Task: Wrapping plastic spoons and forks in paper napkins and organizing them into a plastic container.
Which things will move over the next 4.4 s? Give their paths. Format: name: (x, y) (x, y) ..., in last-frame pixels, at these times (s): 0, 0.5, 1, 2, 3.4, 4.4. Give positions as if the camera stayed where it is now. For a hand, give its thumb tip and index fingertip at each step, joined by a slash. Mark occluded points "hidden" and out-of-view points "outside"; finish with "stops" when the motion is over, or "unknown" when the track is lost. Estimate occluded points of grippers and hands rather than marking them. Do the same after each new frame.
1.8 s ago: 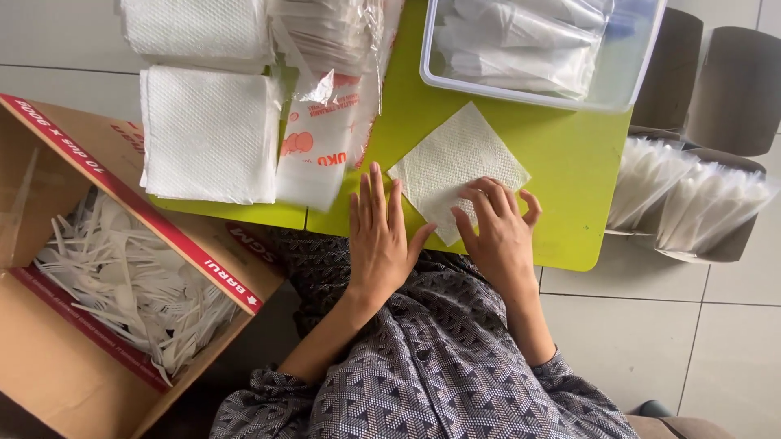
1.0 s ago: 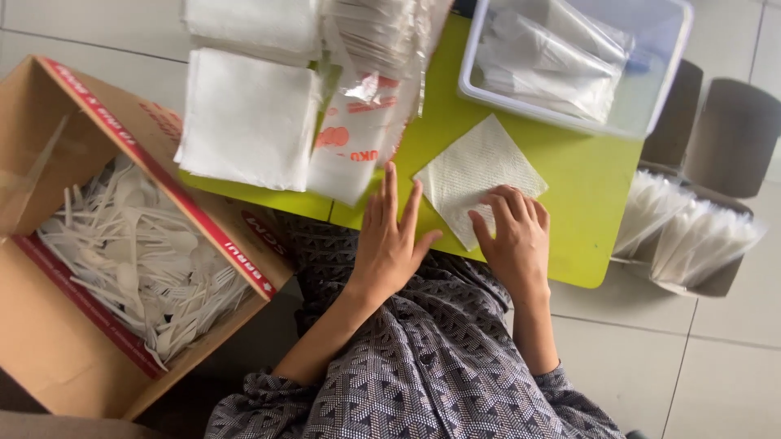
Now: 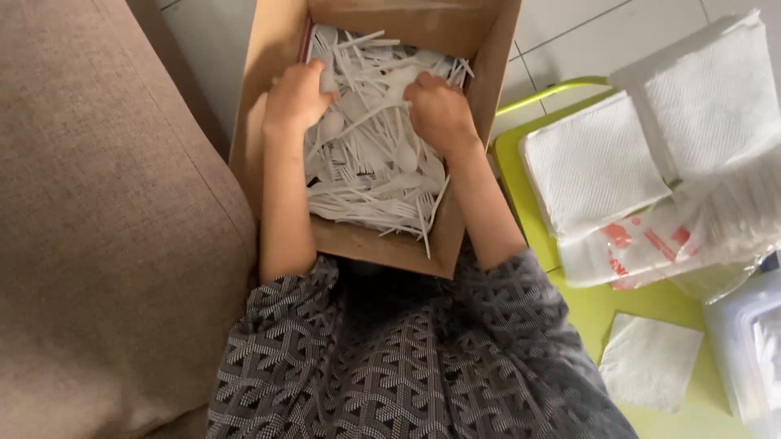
left hand: (333, 100)/(320, 73) (390, 139)/(372, 133) (393, 139)/(381, 128) (338, 101)/(344, 93) (361, 65)/(366, 95) (381, 110)/(387, 100)
right hand: (413, 94)/(407, 89) (413, 127)/(418, 135) (413, 117)/(413, 116) (411, 116)/(410, 120) (402, 97)/(402, 94) (396, 122)/(396, 116)

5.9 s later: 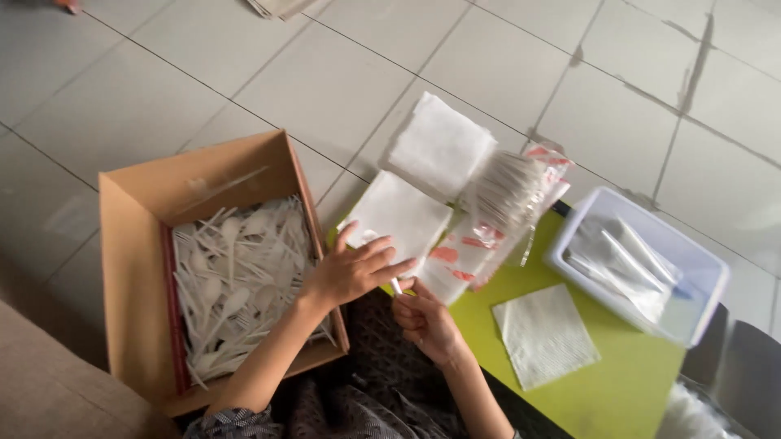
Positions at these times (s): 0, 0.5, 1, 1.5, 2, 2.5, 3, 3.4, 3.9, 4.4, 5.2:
white plastic spoon and fork pair: (395, 284) (508, 328) (523, 361) (517, 332) (503, 339) (504, 330) (489, 328) (482, 337) (484, 347) (477, 363) (517, 325)
left hand: (384, 263)/(414, 262) (498, 341)/(526, 331) (510, 349)/(518, 353) (499, 324)/(517, 316) (488, 335)/(489, 321) (484, 333)/(492, 313) (486, 330)/(500, 278) (466, 302)/(471, 319) (482, 313)/(471, 340) (487, 344)/(500, 341) (513, 318)/(512, 322)
right hand: (402, 299)/(399, 295) (514, 358)/(507, 353) (531, 372)/(533, 368) (523, 355)/(527, 341) (515, 359)/(517, 349) (519, 356)/(517, 347) (496, 359)/(495, 349) (488, 359)/(487, 350) (487, 369)/(483, 369) (482, 382)/(483, 384) (541, 346)/(533, 337)

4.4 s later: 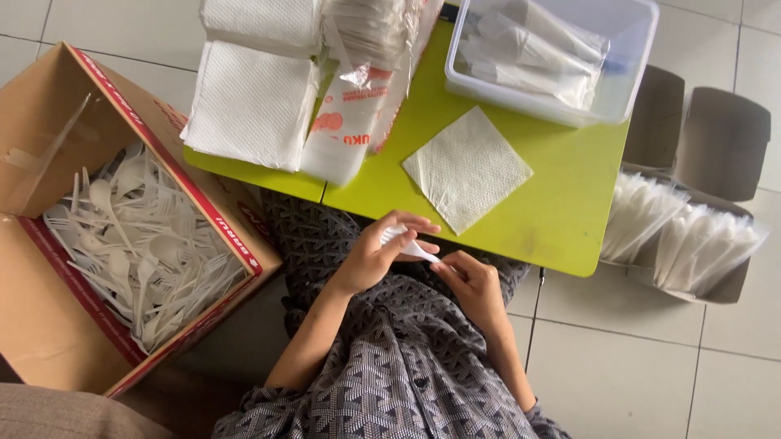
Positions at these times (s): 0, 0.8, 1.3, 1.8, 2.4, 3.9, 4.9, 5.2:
white plastic spoon and fork pair: (419, 251) (446, 197) (447, 202) (448, 198) (448, 197) (444, 190) (445, 196) (437, 196)
left hand: (414, 230)/(428, 221) (443, 191)/(444, 195) (441, 202)/(447, 201) (438, 196)/(442, 196) (439, 195)/(442, 197) (423, 195)/(457, 184) (427, 200)/(446, 198) (415, 213)/(432, 197)
right hand: (435, 266)/(438, 267) (474, 207)/(463, 201) (483, 205)/(483, 198) (491, 204)/(486, 199) (492, 206)/(486, 198) (466, 191)/(466, 162) (455, 205)/(463, 194) (464, 212)/(461, 192)

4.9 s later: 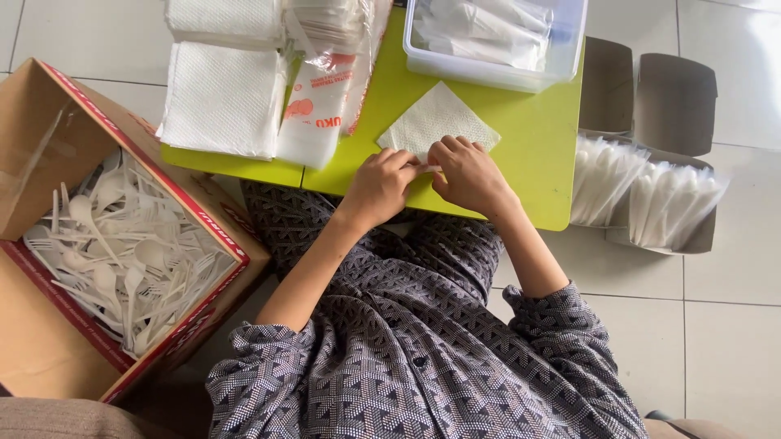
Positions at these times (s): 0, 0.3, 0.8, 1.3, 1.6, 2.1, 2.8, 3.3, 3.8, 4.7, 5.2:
white paper napkin: (438, 127) (438, 129) (440, 139) (443, 135) (441, 137) (438, 132) (437, 137) (442, 139) (441, 143) (440, 145) (436, 150)
white plastic spoon and fork pair: (422, 168) (414, 169) (411, 173) (416, 165) (416, 167) (418, 156) (419, 151) stops
left hand: (406, 175)/(423, 171) (395, 189)/(410, 170) (395, 183)/(400, 170) (394, 160)/(393, 156) (391, 154)/(398, 137) (396, 166)/(400, 138) (396, 160)/(397, 132) (378, 148)/(395, 130) (382, 144)/(387, 122) (387, 152)/(392, 130) (385, 149)/(392, 135)
right hand: (433, 176)/(439, 164) (443, 181)/(437, 162) (450, 180)/(438, 167) (447, 174)/(440, 165) (448, 173)/(437, 161) (449, 166)/(440, 150) (457, 162)/(452, 149) (473, 169)/(465, 159) (475, 167)/(470, 160) (479, 165)/(473, 153) (482, 169)/(474, 151)

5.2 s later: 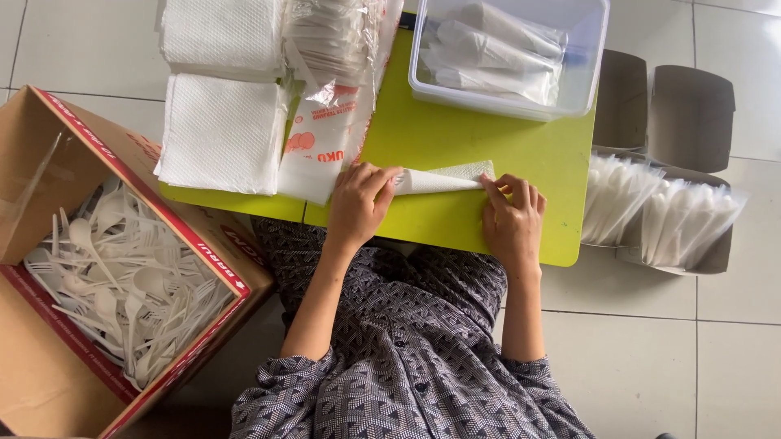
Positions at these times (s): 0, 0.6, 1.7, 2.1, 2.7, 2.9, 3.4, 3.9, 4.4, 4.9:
left hand: (392, 182)/(399, 168) (383, 189)/(399, 180) (402, 171)/(391, 162) (397, 169)/(387, 169) (388, 179)/(391, 167) (389, 176)/(387, 163) (394, 179)/(392, 173) (401, 199)/(401, 177) (400, 186)/(398, 193) (379, 179)/(391, 192)
right hand: (492, 201)/(484, 183) (485, 196)/(482, 175) (482, 190)/(483, 171) (483, 180)/(483, 173) (479, 183)/(482, 173) (476, 185)/(480, 171) (477, 182)/(481, 174) (498, 166)/(499, 157) (500, 162)/(504, 164) (499, 156)/(503, 155)

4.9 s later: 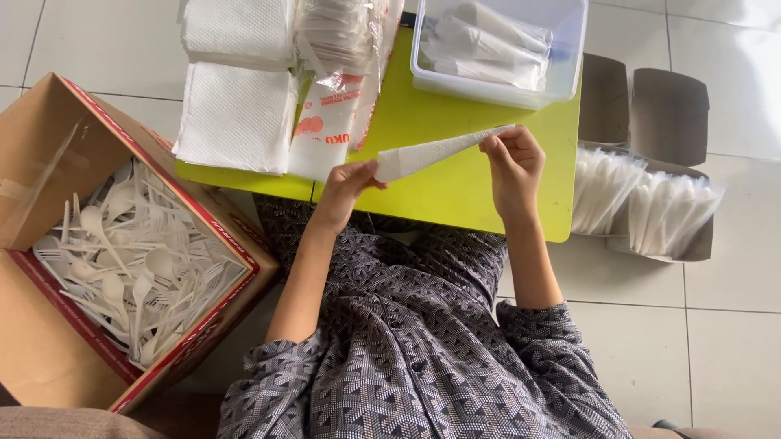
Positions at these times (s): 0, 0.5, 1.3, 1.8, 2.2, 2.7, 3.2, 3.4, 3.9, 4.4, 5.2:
white paper napkin: (437, 150) (439, 157) (434, 157) (422, 186) (430, 177) (431, 178) (425, 185) (445, 189) (484, 236) (499, 233) (498, 228)
white plastic spoon and fork pair: (427, 154) (429, 164) (424, 168) (416, 194) (424, 185) (425, 187) (421, 193) (443, 199) (500, 238) (517, 234) (516, 228)
clear plastic sleeve: hidden hidden hidden (342, 147) (342, 147) (332, 165) (379, 223) (386, 222) (357, 239) (362, 231) (371, 238)
left hand: (376, 164)/(388, 179) (378, 187)/(387, 205) (374, 194)/(387, 215) (367, 205)/(332, 154) (332, 190)/(336, 186) (320, 194)/(329, 189) (387, 217)/(381, 201) (398, 213)/(399, 202) (419, 222)/(420, 216) (427, 238)/(429, 237) (429, 236)/(428, 235)
right hand: (488, 137)/(492, 138) (486, 132)/(489, 134) (479, 123)/(469, 126) (454, 144)/(449, 149) (462, 140)/(454, 144) (461, 140)/(453, 144) (451, 149)/(444, 150) (462, 159)/(452, 158) (447, 238)/(446, 230) (454, 233)/(456, 227) (451, 235)/(458, 230)

